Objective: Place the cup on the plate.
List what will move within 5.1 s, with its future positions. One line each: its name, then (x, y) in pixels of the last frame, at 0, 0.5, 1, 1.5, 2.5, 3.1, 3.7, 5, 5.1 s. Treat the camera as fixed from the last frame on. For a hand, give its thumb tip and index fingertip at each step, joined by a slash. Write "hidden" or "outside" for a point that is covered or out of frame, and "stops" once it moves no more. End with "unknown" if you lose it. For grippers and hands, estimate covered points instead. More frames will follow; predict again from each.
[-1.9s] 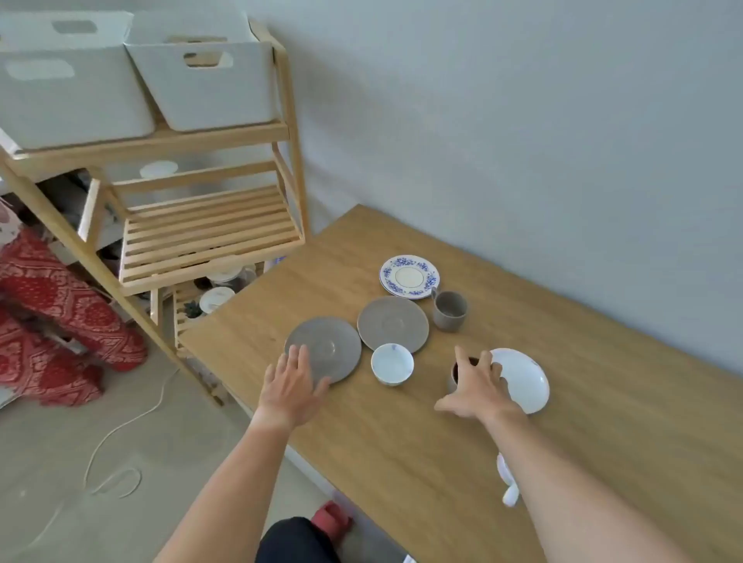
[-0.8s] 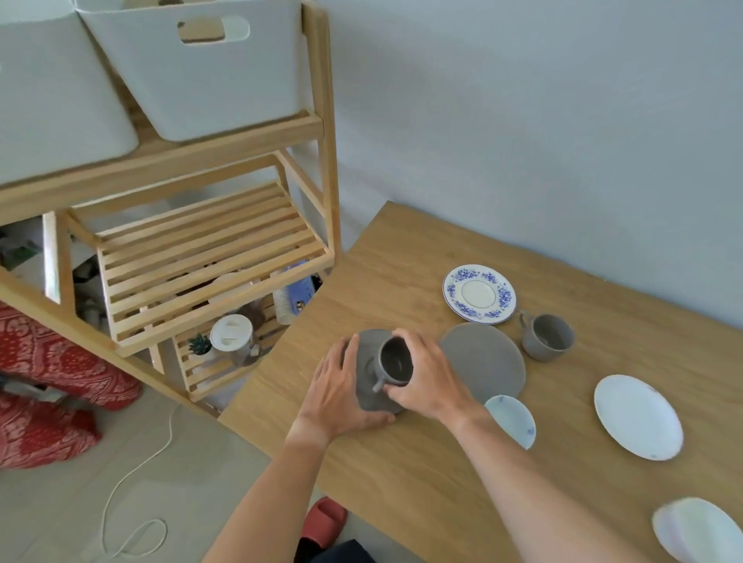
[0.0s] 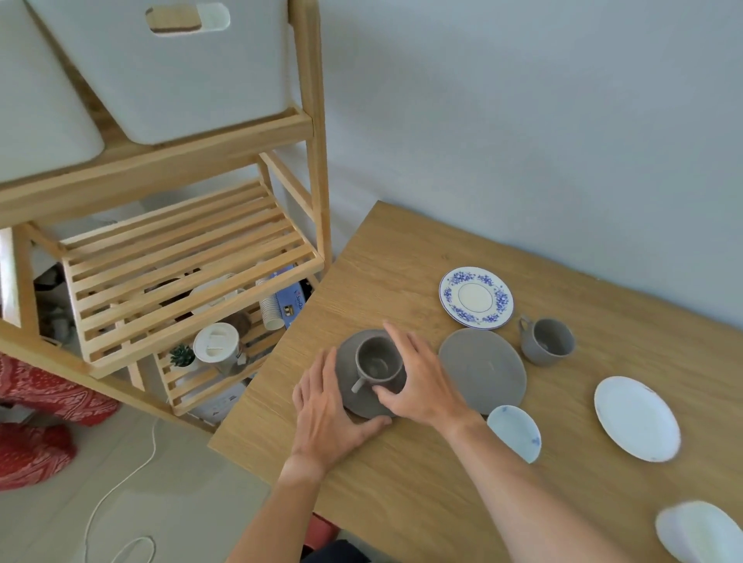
gray cup: (547, 341) (547, 341) (539, 334) (498, 348) (477, 370) stops
small pale blue cup: (515, 433) (515, 433) (515, 433) (515, 433) (515, 433) (550, 419) (516, 308) (479, 289) (478, 289)
left hand: (393, 416)/(334, 351) (412, 443)/(393, 440) (460, 386)/(453, 371) (465, 382)/(446, 346) (452, 402)/(441, 366) (438, 384)/(434, 355) (444, 314)/(446, 286) (483, 317)/(461, 271) (487, 304)/(466, 263)
right hand: (376, 387)/(384, 322) (488, 359)/(500, 323) (516, 349)/(553, 316) (482, 373)/(500, 326) (504, 432)/(525, 367) (524, 438)/(552, 395) (496, 327)/(520, 295) (472, 315)/(497, 271) (489, 312)/(513, 280)

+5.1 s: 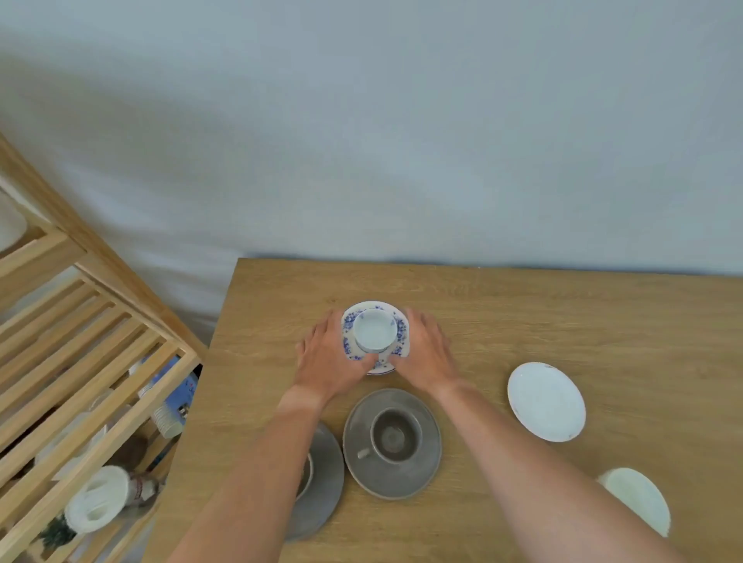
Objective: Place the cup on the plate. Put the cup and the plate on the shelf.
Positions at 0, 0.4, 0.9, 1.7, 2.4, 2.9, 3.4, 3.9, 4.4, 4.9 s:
white teacup: (636, 500) (636, 500) (626, 481) (545, 385) (543, 386) (540, 383) (474, 332) (202, 362) outside outside
white saucer: (546, 402) (546, 402) (546, 402) (526, 397) (543, 401) (540, 397) (478, 350) (220, 379) (4, 504) outside
left hand: (380, 356)/(348, 313) (494, 382)/(469, 325) (550, 452)/(531, 392) (547, 435)/(520, 373) (500, 397)/(492, 370) (518, 399)/(513, 377) (445, 364)/(442, 338) (185, 416)/(180, 383) outside outside
right hand: (388, 357)/(400, 313) (529, 415)/(561, 380) (598, 492)/(639, 466) (543, 416)/(557, 361) (615, 394)/(605, 383) (566, 410)/(567, 387) (505, 363)/(504, 333) (246, 378)/(240, 345) (36, 480)/(19, 465) outside

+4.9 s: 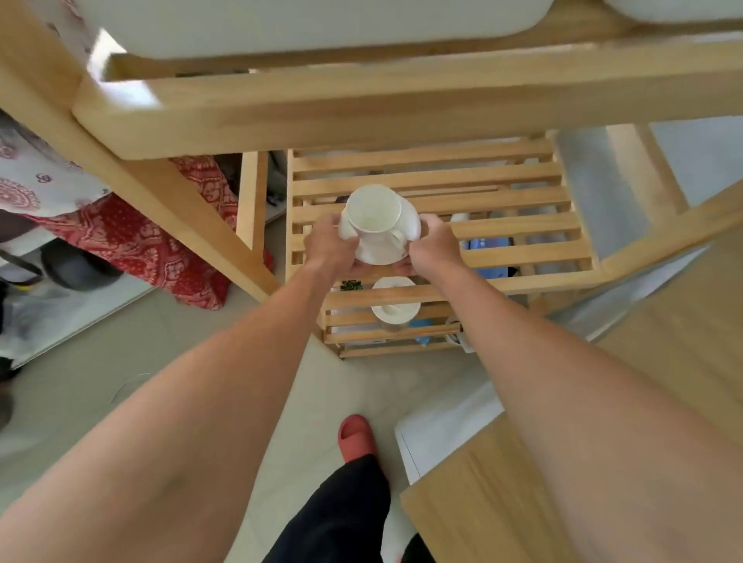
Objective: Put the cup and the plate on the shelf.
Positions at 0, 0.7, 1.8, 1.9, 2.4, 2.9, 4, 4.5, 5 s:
gray cup: outside outside outside outside (708, 541) (597, 391) (512, 211) (505, 178) (498, 168)
gray saucer: (692, 560) (692, 560) (692, 560) outside (660, 533) (567, 401) (496, 231) (494, 198) (489, 187)
white teacup: (375, 214) (373, 177) stops
white saucer: (380, 232) (374, 196) stops
left hand: (355, 240)/(345, 220) (341, 210)/(337, 205) (627, 501)/(626, 479) (623, 503)/(617, 483) (594, 481)/(588, 466) (512, 357)/(517, 348) (458, 231)/(457, 216) (462, 211)/(448, 193) (453, 192)/(451, 175)
right hand: (413, 244)/(406, 224) (443, 210)/(446, 202) outside outside/(738, 515) outside/(690, 474) (612, 432)/(611, 356) (533, 247)/(538, 215) (526, 228)/(531, 197) (510, 203)/(524, 181)

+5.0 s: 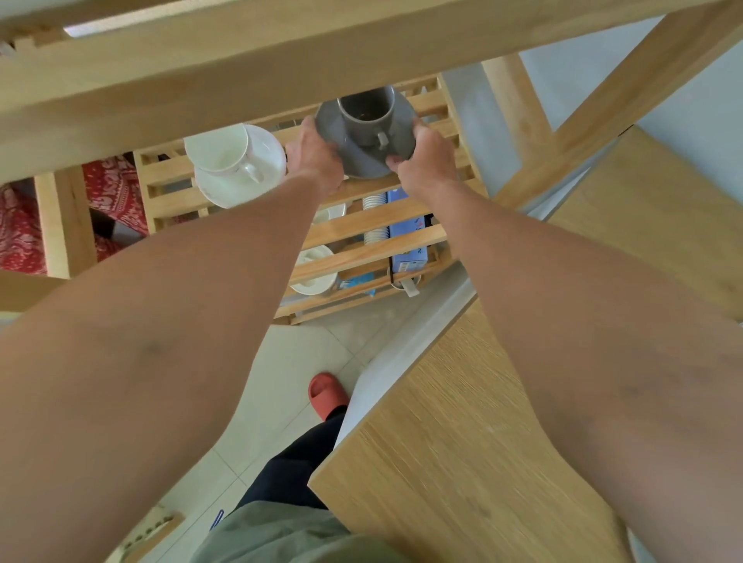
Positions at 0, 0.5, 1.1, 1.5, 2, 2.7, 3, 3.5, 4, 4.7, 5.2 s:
small pale blue cup: outside outside outside outside outside (496, 278) (362, 251) (287, 243) (271, 221) (260, 204) (260, 204)
blue floral saucer: outside outside outside outside (724, 367) (481, 281) (361, 260) (291, 253) (276, 233) (266, 216) (266, 216)
left hand: (327, 150)/(324, 129) (386, 233)/(373, 210) (666, 341)/(660, 305) (729, 375)/(710, 344) (694, 360)/(683, 334) (436, 288)/(431, 267) (318, 274)/(314, 255) (256, 271)/(244, 258) (237, 251)/(225, 237) (222, 243)/(205, 244) (487, 331)/(485, 329)
right hand: (389, 154)/(402, 124) (453, 231)/(460, 211) outside outside outside (503, 337)/(525, 286) (379, 295)/(393, 253) (311, 278)/(317, 238) (302, 256)/(305, 213) (300, 233)/(330, 192) (601, 293)/(649, 249)

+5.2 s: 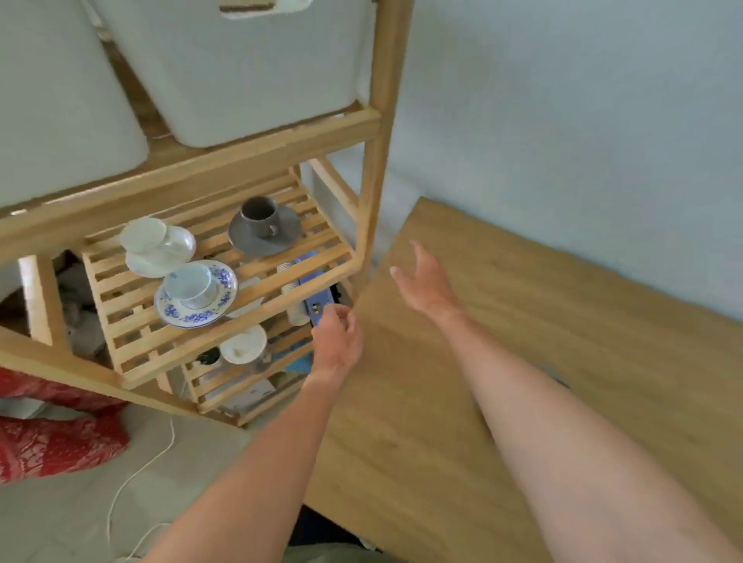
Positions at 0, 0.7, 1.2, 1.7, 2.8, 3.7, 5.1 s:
gray cup: (540, 396) (540, 396) (512, 376) (373, 312) (280, 261) (279, 259) (278, 250)
gray saucer: (516, 394) (523, 407) (498, 387) (372, 327) (283, 276) (281, 272) (280, 262)
left hand: (348, 314)/(350, 316) (498, 373)/(494, 369) (464, 365)/(466, 361) (334, 320)/(338, 320) (257, 287)/(255, 283) (257, 284)/(258, 284) (266, 294)/(243, 288)
right hand: (394, 269)/(413, 244) (564, 399)/(578, 377) (531, 390)/(536, 368) (406, 313)/(405, 292) (323, 281)/(314, 265) (325, 279)/(312, 275) (317, 274)/(320, 260)

